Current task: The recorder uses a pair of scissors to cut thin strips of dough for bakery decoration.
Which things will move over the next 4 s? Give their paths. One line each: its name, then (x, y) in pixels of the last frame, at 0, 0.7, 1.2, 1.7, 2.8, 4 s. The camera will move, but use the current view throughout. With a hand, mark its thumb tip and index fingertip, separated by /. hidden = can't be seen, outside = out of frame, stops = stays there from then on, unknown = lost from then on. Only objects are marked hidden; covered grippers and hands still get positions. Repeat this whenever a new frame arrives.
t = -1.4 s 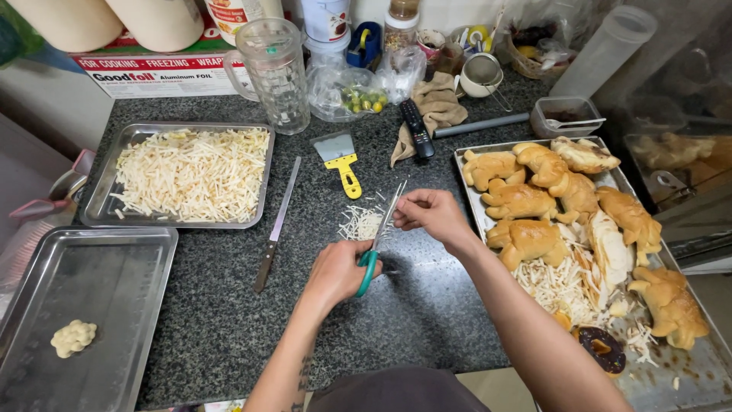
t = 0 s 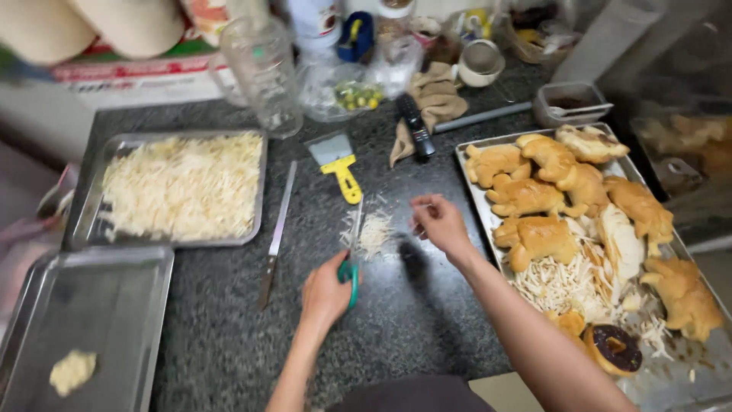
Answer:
teal-handled scissors: (352, 254) (356, 258) (457, 263) (476, 265) (357, 259) (367, 249)
thin white dough slice: hidden hidden hidden (651, 287) (409, 200) (388, 218)
left hand: (359, 279)/(346, 257) (365, 276)/(358, 258) (467, 283)/(451, 263) (491, 283)/(471, 263) (366, 281)/(349, 259) (380, 269)/(371, 256)
right hand: (417, 210)/(414, 204) (491, 235)/(496, 217) (624, 299)/(645, 280) (657, 295)/(648, 286) (406, 189)/(403, 193) (382, 203)/(381, 203)

